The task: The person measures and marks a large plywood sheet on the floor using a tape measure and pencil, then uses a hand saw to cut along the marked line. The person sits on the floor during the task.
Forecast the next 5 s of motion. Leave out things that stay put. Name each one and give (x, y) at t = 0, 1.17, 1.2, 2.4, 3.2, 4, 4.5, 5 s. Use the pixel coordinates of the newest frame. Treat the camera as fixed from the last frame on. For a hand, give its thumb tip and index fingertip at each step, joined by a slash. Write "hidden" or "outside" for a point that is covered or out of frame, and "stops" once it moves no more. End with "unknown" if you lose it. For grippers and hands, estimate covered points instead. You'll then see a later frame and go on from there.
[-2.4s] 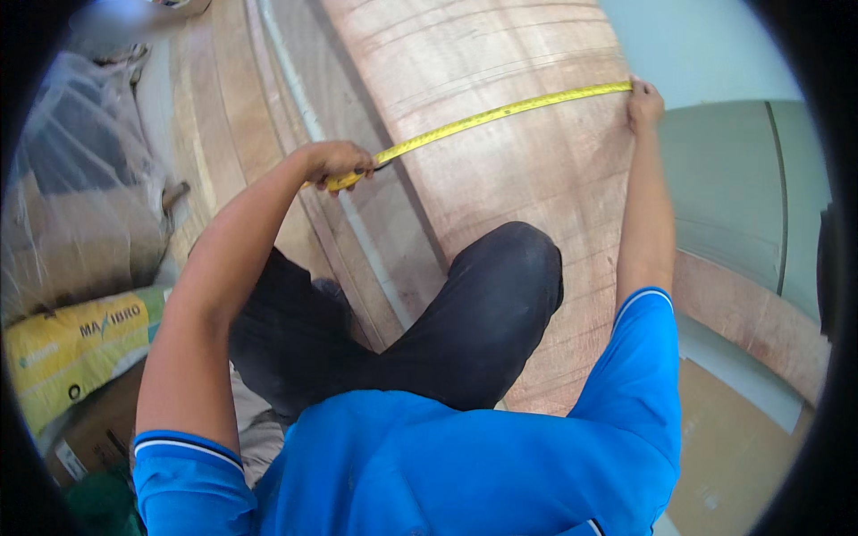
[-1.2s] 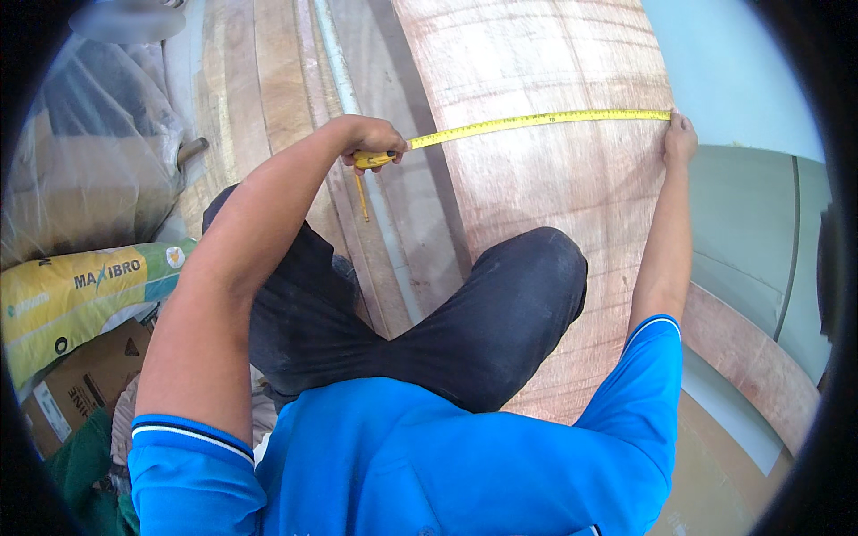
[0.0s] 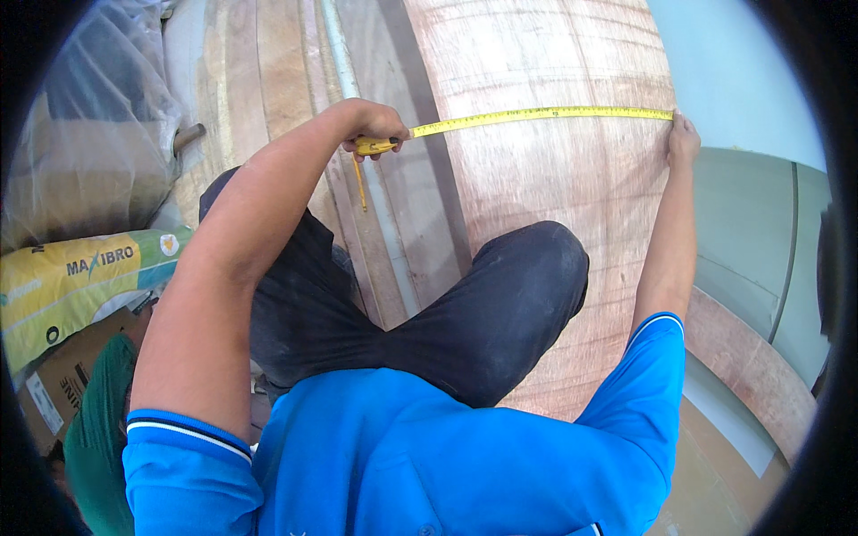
yellow tape measure: (375, 145) (400, 120) (407, 114) (610, 326) outside hidden hidden hidden
yellow pencil: (359, 185) (359, 185) (359, 185) (361, 200) (367, 150) outside outside outside
left hand: (406, 142)/(392, 151) (446, 121)/(422, 129) (458, 115)/(432, 122) (357, 187)/(365, 184) (351, 158)/(367, 140) outside unknown
right hand: (675, 109)/(677, 114) (696, 121)/(693, 118) (700, 123)/(698, 120) (627, 298)/(613, 294) outside (685, 468)/(678, 447) (671, 482)/(662, 461) (669, 482)/(656, 469)

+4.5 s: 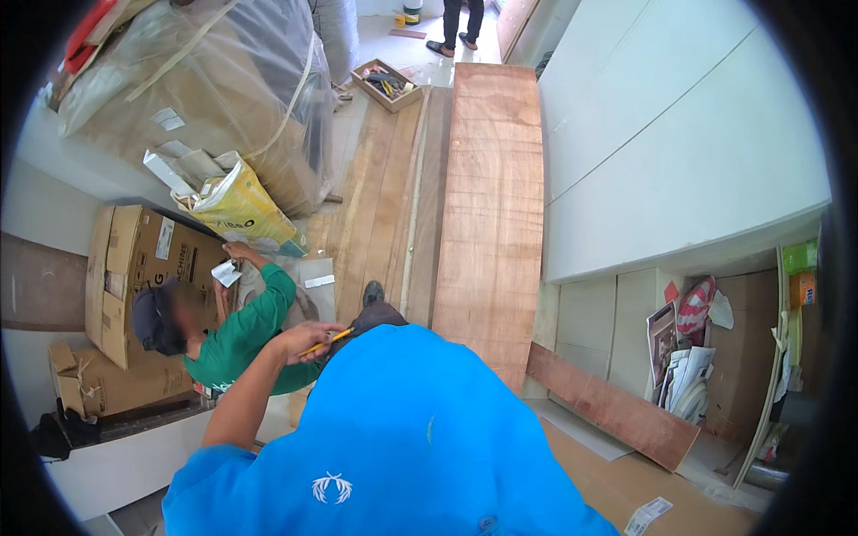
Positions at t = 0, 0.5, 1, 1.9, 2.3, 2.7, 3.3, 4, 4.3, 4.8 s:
yellow pencil: (328, 342) (362, 297) (303, 252) hidden hidden (465, 331) (323, 379) (310, 405) (307, 467) hidden
left hand: (329, 343)/(345, 331) (353, 304)/(368, 291) (312, 248)/(334, 253) (449, 181)/(451, 186) (489, 182)/(488, 183) (477, 344)/(470, 344) (417, 419)/(419, 412) (426, 437)/(431, 424) (390, 448)/(398, 438) (305, 514)/(308, 511)
right hand: (481, 344)/(479, 342) (484, 351)/(480, 352) (445, 381)/(443, 382) (385, 340)/(375, 343) (429, 338)/(430, 341) (435, 338)/(440, 341) (307, 371)/(307, 370) (304, 404)/(304, 403) (295, 468)/(294, 464) (302, 520)/(304, 517)

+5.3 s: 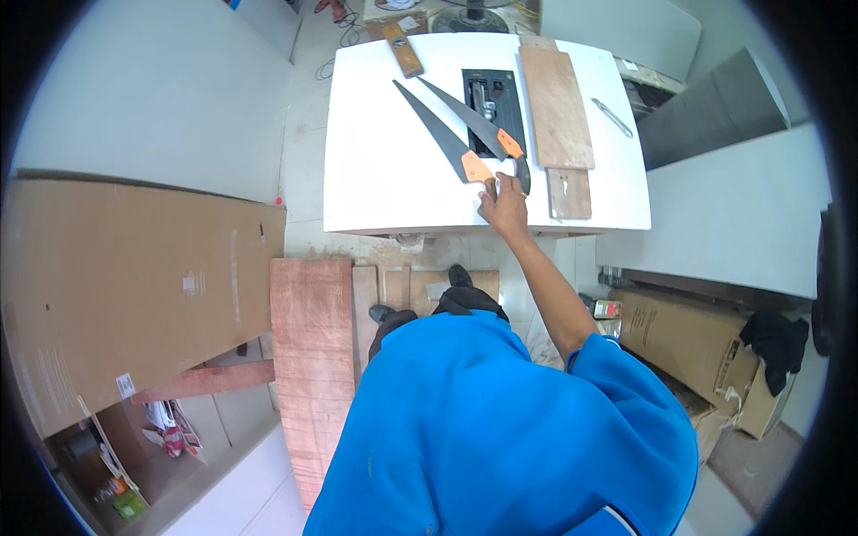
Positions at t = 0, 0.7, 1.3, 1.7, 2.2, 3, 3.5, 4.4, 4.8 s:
yellow pencil: hidden hidden hidden hidden hidden (417, 444) (377, 488) outside (313, 529)
hand saw with orange and wooden handle: (446, 139) (407, 177) (323, 286) (309, 303) (271, 331) (291, 367) (304, 403) (312, 514) outside
left hand: (358, 414)/(362, 404) (389, 426)/(387, 409) (365, 439)/(365, 428) (382, 464)/(387, 448) (389, 451)/(372, 432) (421, 447)/(417, 437) (430, 442)/(426, 436) outside/(325, 535) (310, 531)/(312, 527)
right hand: (484, 196)/(499, 174) (454, 226)/(445, 209) (367, 293)/(358, 284) (338, 300)/(333, 293) (269, 314)/(267, 317) (273, 361)/(277, 361) (288, 397)/(289, 398) (303, 506)/(304, 505) (313, 528)/(320, 528)

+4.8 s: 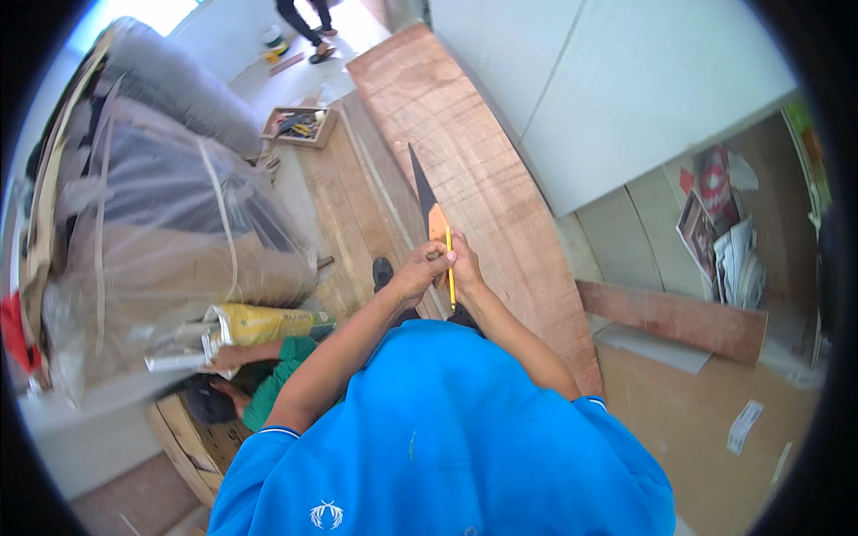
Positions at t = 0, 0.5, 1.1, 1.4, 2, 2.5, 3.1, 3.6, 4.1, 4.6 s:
yellow pencil: (450, 267) (433, 224) hidden hidden hidden hidden hidden hidden hidden hidden
hand saw with orange and wooden handle: (428, 198) (406, 183) (340, 189) (351, 185) (329, 200) (319, 192) (334, 140) (346, 134) (357, 145) (364, 160)
long reddish plywood sheet: (483, 181) (483, 181) (483, 181) (483, 181) (483, 181) (483, 181) (483, 181) (483, 181) (483, 181) (445, 140)
left hand: (454, 256)/(455, 256) (421, 213)/(425, 219) (345, 187)/(344, 192) (350, 188)/(348, 193) (329, 208)/(329, 211) (313, 202)/(319, 195) (327, 174)/(336, 167) (341, 161)/(350, 152) (359, 177)/(365, 161) (366, 192)/(370, 183)
right hand: (452, 234)/(440, 229) (428, 235)/(438, 222) (393, 344)/(403, 335) (400, 347)/(413, 345) (409, 350)/(406, 349) (436, 341)/(432, 339) (515, 251)/(514, 251) (445, 257)/(444, 259) (520, 229)/(538, 212) (527, 200)/(541, 197)

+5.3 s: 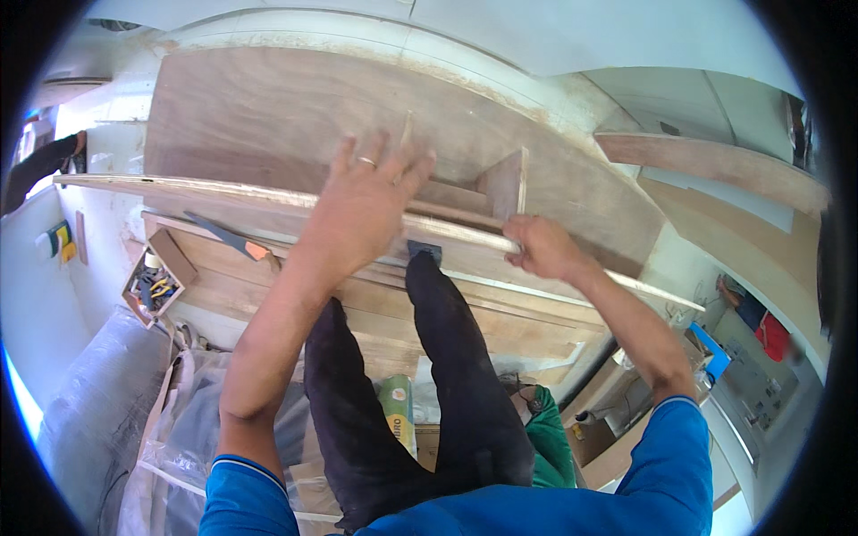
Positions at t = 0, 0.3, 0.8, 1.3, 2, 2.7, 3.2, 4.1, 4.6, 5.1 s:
long reddish plywood sheet: (389, 221) (396, 242) (362, 263) (330, 276) (345, 267) (317, 187) (349, 140) (332, 119) (337, 111) (337, 96)
small wooden stool with whitish top: (460, 188) (460, 188) (446, 200) (384, 128) (362, 87) stops
left hand: (395, 209)/(429, 145) (383, 264)/(389, 251) (379, 308)/(380, 300) (375, 330)/(378, 310) (382, 323)/(383, 310) (222, 194)/(239, 185) (168, 123)/(178, 113) (163, 87)/(166, 64) (274, 327)/(268, 324) (278, 301)/(271, 286)
right hand: (514, 254)/(512, 232) (502, 294)/(507, 277) (455, 257)/(449, 234) (414, 107)/(409, 82) (550, 336)/(535, 283) (499, 274)/(495, 251) (450, 192)/(456, 167) (454, 147)/(471, 127) (467, 149)/(482, 124) (465, 150)/(481, 120)

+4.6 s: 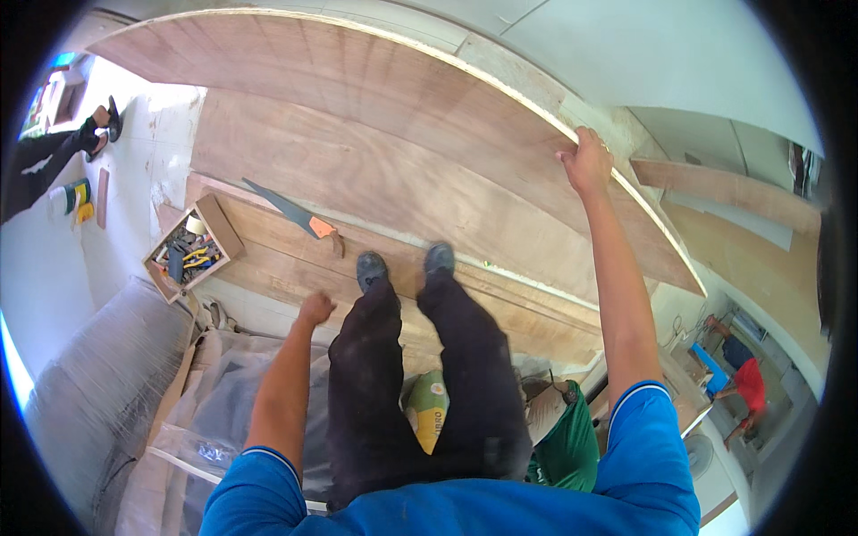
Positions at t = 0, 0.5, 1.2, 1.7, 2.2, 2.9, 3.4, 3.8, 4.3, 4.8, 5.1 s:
hand saw with orange and wooden handle: (299, 214) (299, 214) (283, 205) (243, 223) (398, 137) (396, 145) (398, 147) (401, 155) (396, 149) (400, 152) (384, 172)
long reddish plywood sheet: (409, 107) (411, 97) (405, 84) (394, 88) (401, 103) (394, 101) (393, 102) (391, 95) (393, 85) (396, 97) (397, 93)
left hand: (332, 308)/(323, 304) (335, 282)/(327, 268) (335, 258)/(328, 254) (279, 261)/(277, 261) (381, 209)/(370, 192) (382, 209)/(373, 194) (384, 210)/(373, 196) (389, 216)/(376, 193) (381, 209)/(373, 183) (381, 218)/(372, 189) (370, 231)/(360, 206)
right hand: (563, 157)/(576, 138) (564, 157)/(579, 136) (571, 151)/(587, 130) (552, 125)/(574, 98) (459, 62)/(468, 46) (457, 54)/(462, 43) (456, 51)/(460, 41) (456, 48)/(463, 38) (458, 39)/(466, 32) stops

